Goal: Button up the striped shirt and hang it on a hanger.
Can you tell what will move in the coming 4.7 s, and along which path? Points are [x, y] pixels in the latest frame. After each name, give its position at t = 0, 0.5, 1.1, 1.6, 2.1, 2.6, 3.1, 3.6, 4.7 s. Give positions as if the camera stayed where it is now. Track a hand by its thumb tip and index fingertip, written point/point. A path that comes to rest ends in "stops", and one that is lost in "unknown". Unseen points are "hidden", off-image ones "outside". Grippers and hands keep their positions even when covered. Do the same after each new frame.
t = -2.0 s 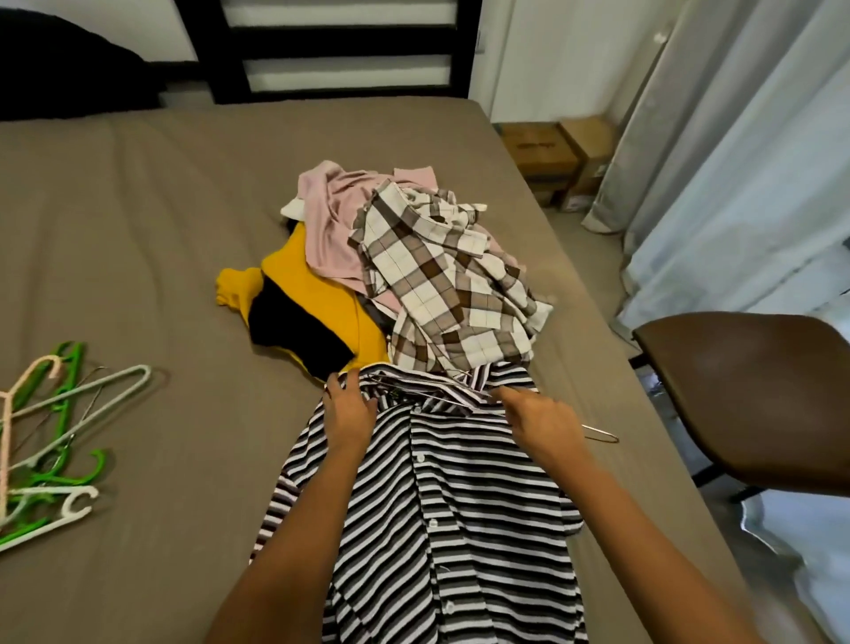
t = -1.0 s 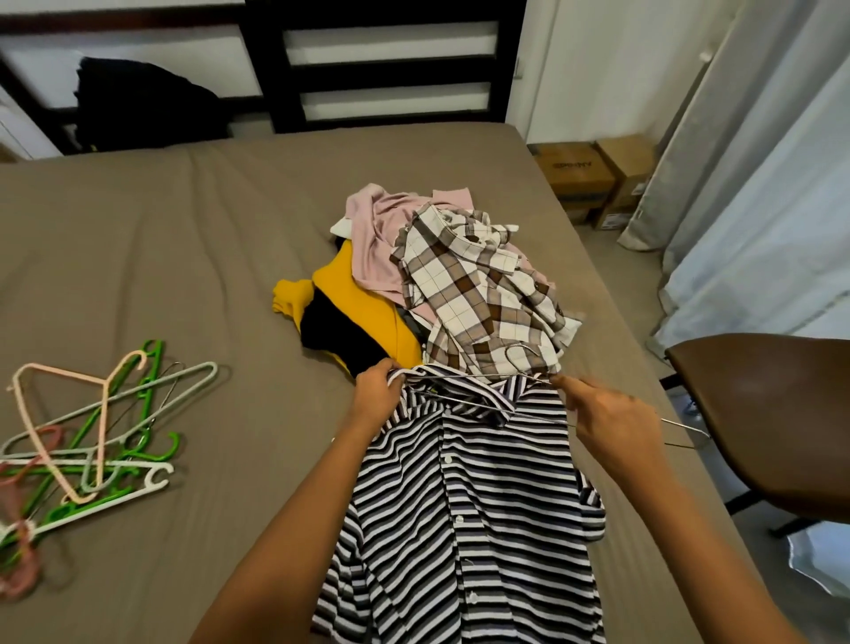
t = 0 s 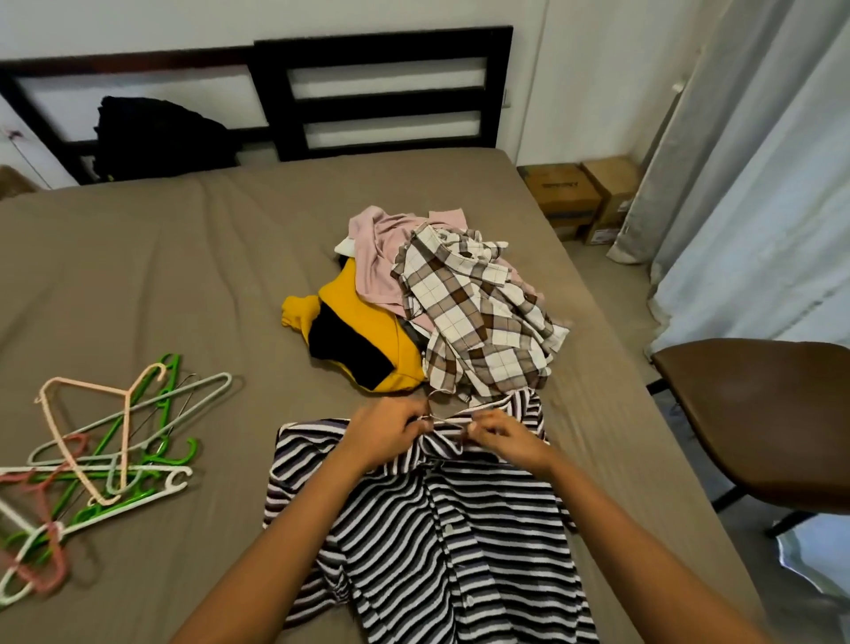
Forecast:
black and white striped shirt: [448, 524] [439, 539] [435, 537] [436, 536] [439, 516] [457, 386] [403, 177] [461, 138] [536, 165]
thin metal wire hanger: [428, 422] [406, 446] [397, 441] [376, 438] [390, 395] [398, 193] outside hidden hidden
left hand: [431, 416]/[422, 422] [413, 443]/[403, 449] [397, 440]/[381, 443] [375, 427]/[356, 445] [388, 383]/[387, 405] [390, 174]/[404, 191] outside unknown
right hand: [467, 429]/[457, 441] [464, 468]/[460, 492] [439, 450]/[445, 432] [529, 409]/[518, 400] [483, 391]/[484, 375] [619, 142]/[615, 148] outside unknown

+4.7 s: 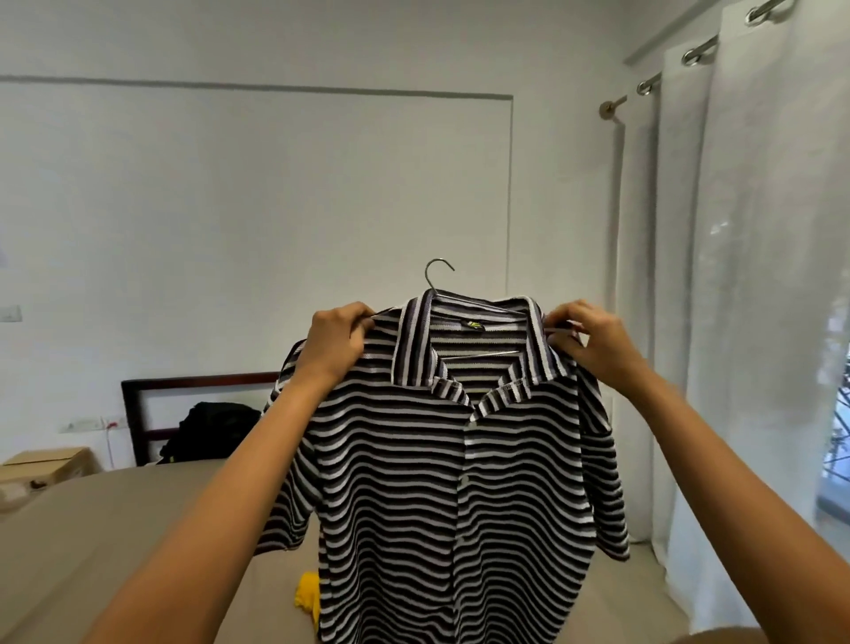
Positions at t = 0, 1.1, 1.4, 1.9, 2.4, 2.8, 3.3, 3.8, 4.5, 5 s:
black and white striped shirt: [462, 491] [499, 476] [485, 478] [493, 480] [534, 490] [527, 488] [546, 468] [652, 466] hidden hidden
thin metal wire hanger: [441, 316] [453, 314] [470, 324] [508, 309] [519, 311] [519, 310] [545, 296] [674, 305] hidden hidden
left hand: [368, 319]/[375, 317] [391, 341]/[401, 339] [403, 330]/[413, 328] [392, 323]/[405, 319] [455, 319]/[454, 319] [458, 309]/[458, 309] [483, 302]/[482, 298] [541, 323]/[547, 313] unknown
right hand: [555, 334]/[547, 324] [585, 301]/[570, 289] [488, 314]/[476, 309] [532, 301]/[511, 292] [536, 298]/[521, 296] [604, 320]/[603, 313] [620, 299]/[608, 290] [803, 315]/[779, 311] unknown

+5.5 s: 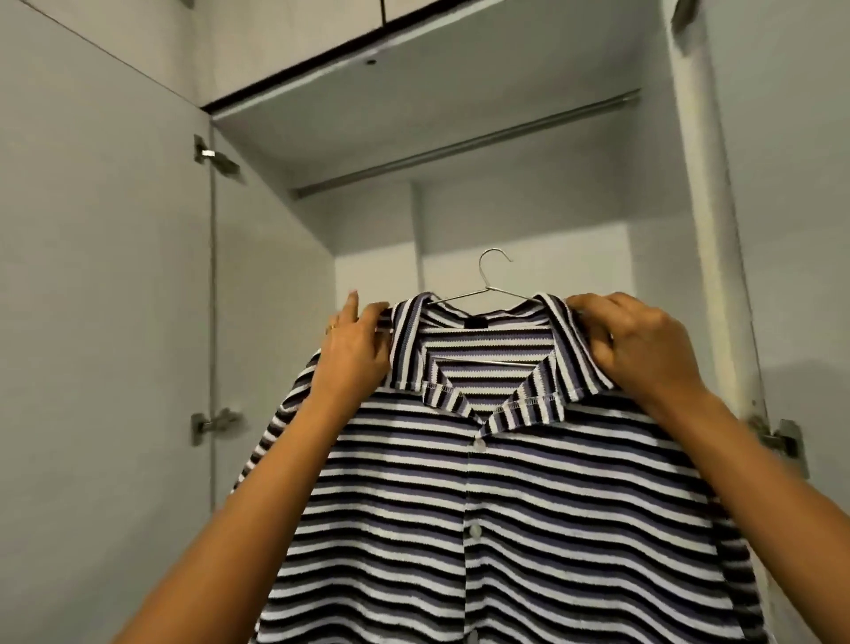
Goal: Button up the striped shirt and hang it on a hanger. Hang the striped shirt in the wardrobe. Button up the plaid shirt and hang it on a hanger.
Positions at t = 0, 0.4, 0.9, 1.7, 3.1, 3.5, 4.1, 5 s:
black and white striped shirt: [478, 511] [568, 394] [598, 315] [621, 253] hidden hidden hidden hidden
thin metal wire hanger: [487, 304] [548, 249] [575, 196] [594, 137] hidden hidden hidden hidden
left hand: [381, 331]/[381, 299] [501, 324]/[491, 306] [543, 293]/[540, 287] [554, 283]/[554, 282] [810, 462]/[838, 460] unknown
right hand: [594, 317]/[573, 300] [621, 242]/[605, 238] [615, 180]/[611, 176] [626, 119]/[628, 112] [787, 465]/[815, 443] unknown

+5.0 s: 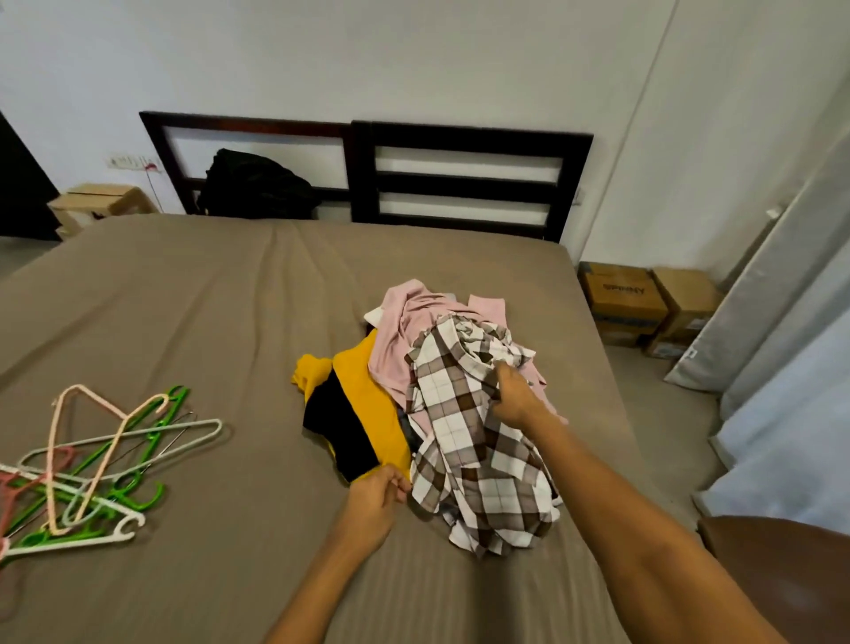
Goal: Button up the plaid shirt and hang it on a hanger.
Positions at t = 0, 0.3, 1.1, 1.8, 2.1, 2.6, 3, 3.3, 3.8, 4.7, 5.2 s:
brown and white plaid shirt: [475, 432] [472, 423] [424, 476] outside outside outside outside outside outside outside outside
left hand: [386, 482]/[407, 490] [412, 424]/[411, 432] [358, 374]/[370, 366] unknown
right hand: [494, 404]/[496, 369] [460, 391]/[459, 393] [507, 290]/[512, 291] outside outside outside [484, 410]/[547, 373] outside/[490, 622] outside outside outside

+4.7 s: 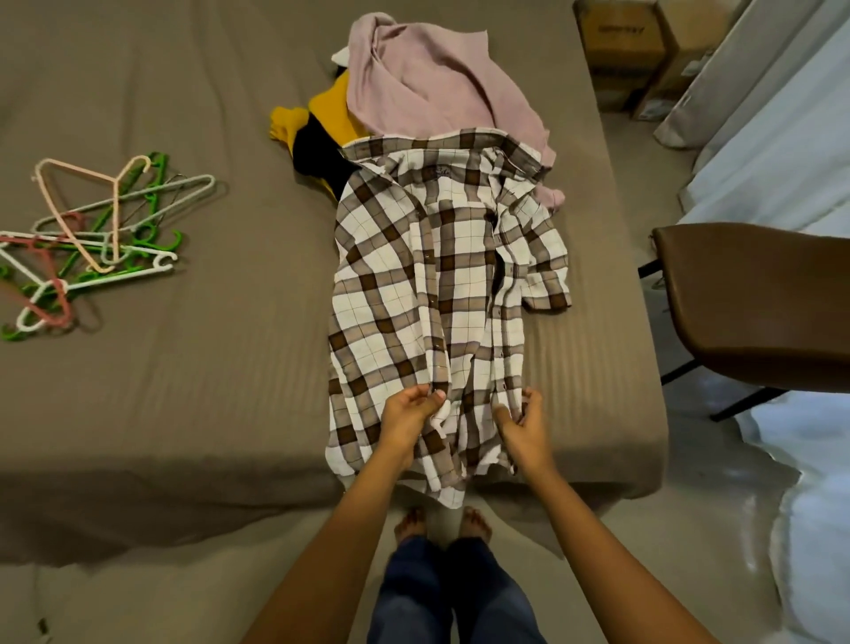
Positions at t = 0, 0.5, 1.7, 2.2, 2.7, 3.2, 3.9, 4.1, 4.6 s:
brown and white plaid shirt: [438, 312] [439, 311] [428, 315] [426, 314] [427, 320] [425, 324] [426, 326] [425, 326] [414, 323]
left hand: [441, 395]/[436, 388] [442, 388]/[427, 381] [447, 369]/[451, 376] [448, 348]/[455, 352] [433, 315]/[441, 323] [429, 320]/[437, 327] [452, 344]/[454, 347] [450, 342]/[449, 350] [442, 345]/[437, 360]
right hand: [492, 406]/[509, 387] [544, 394]/[526, 412] [476, 394]/[476, 388] [458, 363]/[458, 356] [487, 315]/[482, 323] [492, 328]/[472, 332] [455, 348]/[457, 339] [450, 354]/[454, 344] [445, 351]/[442, 358]

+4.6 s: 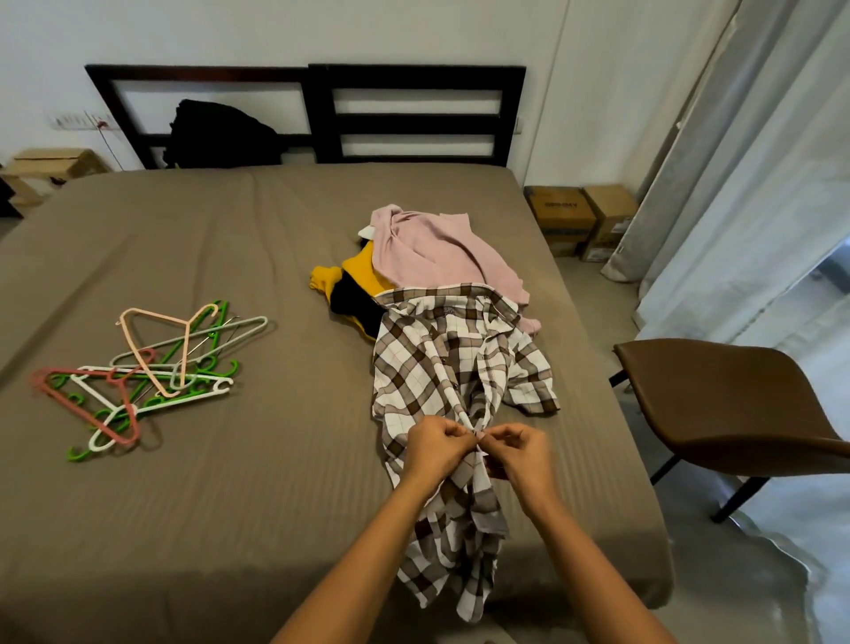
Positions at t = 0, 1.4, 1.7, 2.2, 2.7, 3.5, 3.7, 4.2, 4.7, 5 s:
brown and white plaid shirt: [458, 414] [457, 416] [460, 418] [462, 425] [465, 426] [473, 410] [474, 412] [476, 410] [472, 419] [470, 425]
left hand: [475, 431]/[472, 443] [470, 436]/[472, 452] [458, 444]/[469, 468] [463, 435]/[471, 442] [458, 425]/[462, 425] [470, 375]/[449, 369] [471, 379]/[454, 376] [476, 380]/[451, 386] [477, 393]/[449, 396] [477, 399]/[450, 402]
right hand: [479, 434]/[477, 439] [481, 428]/[486, 444] [477, 451]/[483, 434] [475, 456]/[495, 442] [501, 443]/[495, 430] [482, 379]/[480, 376] [483, 381]/[483, 378] [479, 385]/[482, 392] [480, 402]/[482, 417] [477, 408]/[472, 420]

